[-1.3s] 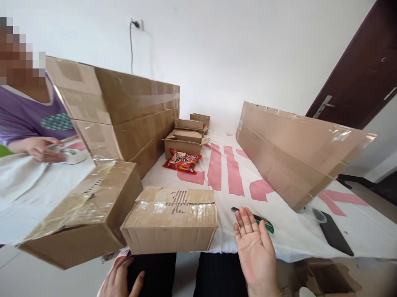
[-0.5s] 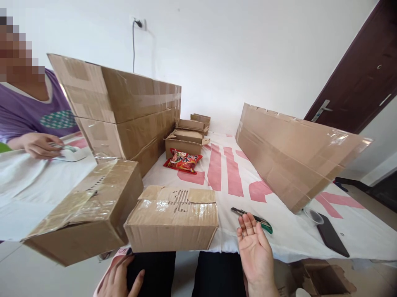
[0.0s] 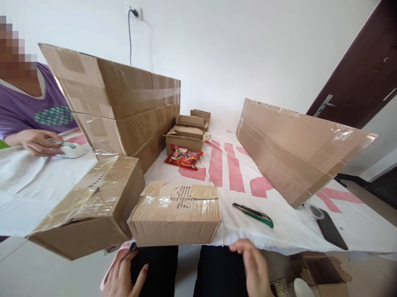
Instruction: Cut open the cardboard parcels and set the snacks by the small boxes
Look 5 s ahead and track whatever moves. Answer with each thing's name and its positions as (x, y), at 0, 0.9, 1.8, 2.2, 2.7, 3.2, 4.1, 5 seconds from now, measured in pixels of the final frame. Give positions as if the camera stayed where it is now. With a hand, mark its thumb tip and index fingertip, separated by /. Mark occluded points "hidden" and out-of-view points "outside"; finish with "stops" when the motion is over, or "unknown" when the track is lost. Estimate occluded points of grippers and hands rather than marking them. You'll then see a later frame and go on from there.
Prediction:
small taped cardboard box: (177, 214) (181, 211) (205, 214) (204, 218) (205, 214) (205, 214) (206, 220) (203, 214)
green and black utility knife: (254, 215) (250, 213) (209, 187) (185, 192) (222, 194) (247, 188) (179, 197) (240, 188)
left hand: (143, 265)/(137, 252) (167, 226)/(162, 208) (169, 228)/(178, 215) (169, 228)/(178, 214) (169, 228)/(178, 214) (169, 228)/(178, 214) (169, 229)/(179, 215) (166, 215)/(163, 199)
right hand: (244, 248)/(238, 241) (256, 226)/(253, 215) (224, 187)/(211, 183) (197, 191)/(184, 191) (227, 196)/(215, 197) (255, 187)/(240, 189) (194, 196)/(182, 194) (244, 192)/(242, 181)

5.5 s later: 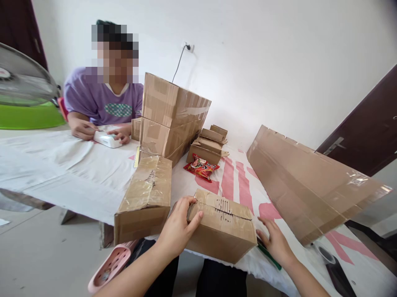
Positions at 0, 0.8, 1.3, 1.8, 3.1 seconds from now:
left hand: (199, 210)/(197, 202) (196, 212)/(197, 201) (196, 221)/(201, 208) (202, 242)/(205, 247) (201, 240)/(207, 240)
right hand: (259, 229)/(257, 219) (243, 204)/(233, 198) (241, 197)/(237, 188) (235, 231)/(228, 227) (186, 234)/(178, 212)

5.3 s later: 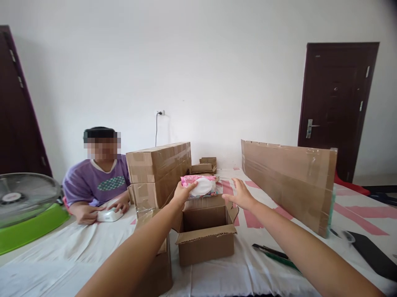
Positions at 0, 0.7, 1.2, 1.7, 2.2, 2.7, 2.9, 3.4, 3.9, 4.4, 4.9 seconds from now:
small taped cardboard box: (206, 233) (206, 233) (206, 233) (195, 193) stops
long taped cardboard box: (155, 256) (155, 256) (155, 256) (155, 256) (155, 256) (155, 256) (155, 256) (165, 242) (203, 256) (202, 249) (201, 252)
pink and white snack packet: (199, 185) (233, 271) (208, 237) (201, 215) (198, 214) stops
left hand: (201, 180)/(197, 179) (222, 295)/(223, 254) (202, 264)/(215, 245) (201, 218)/(204, 212) (207, 234)/(203, 221) (183, 280)/(187, 259) (174, 257)/(159, 238) (176, 253)/(166, 247) (197, 277)/(196, 260) (197, 263)/(180, 233) (190, 268)/(184, 246)
right hand: (223, 195)/(230, 177) outside/(248, 243) (223, 262)/(224, 238) (224, 264)/(221, 248) (223, 263)/(220, 256) (220, 266)/(219, 257) (219, 264)/(218, 257) outside outside outside outside

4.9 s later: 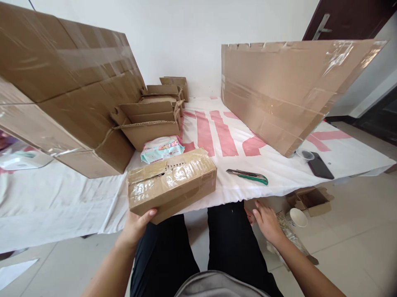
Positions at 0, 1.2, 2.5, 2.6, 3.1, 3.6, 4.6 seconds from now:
long taped cardboard box: (172, 185) (184, 190) (183, 193) (183, 193) (183, 193) (183, 193) (185, 190)
green and black utility knife: (249, 176) (242, 174) (163, 170) (161, 172) (161, 172) (161, 179) (234, 160)
left hand: (154, 205)/(148, 185) (149, 215)/(159, 188) (148, 219)/(148, 180) stops
right hand: (253, 209)/(252, 202) (246, 174)/(243, 169) (161, 169)/(150, 170) (158, 170)/(148, 171) (154, 175)/(147, 174) (165, 177)/(158, 177) (244, 156)/(231, 158)

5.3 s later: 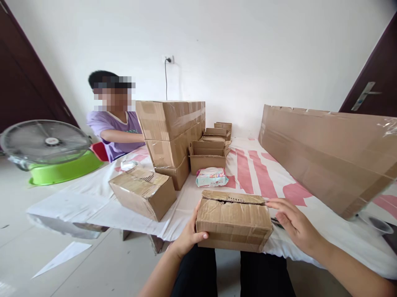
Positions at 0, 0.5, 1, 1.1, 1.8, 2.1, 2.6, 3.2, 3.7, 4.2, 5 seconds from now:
white and yellow snack packet: hidden hidden (235, 222) (235, 222) (235, 222) (235, 222) (235, 222) (235, 218) (237, 178) (233, 162) (283, 156)
left hand: (205, 235)/(205, 202) (211, 232)/(208, 203) (209, 232)/(202, 199) (208, 234)/(202, 199) (207, 198)/(212, 195) (224, 223)/(215, 217) (205, 214)/(207, 211) (215, 207)/(218, 214) (217, 162)/(212, 166) (219, 145)/(215, 148) (248, 205)/(250, 180)
right hand: (277, 213)/(267, 205) (264, 245)/(259, 244) (255, 218)/(256, 216) (260, 211)/(260, 213) (260, 238)/(254, 200) (260, 234)/(254, 198) (258, 229)/(255, 198) (259, 226)/(254, 197) (257, 216)/(254, 190) (242, 166)/(244, 158) (296, 159)/(294, 155)

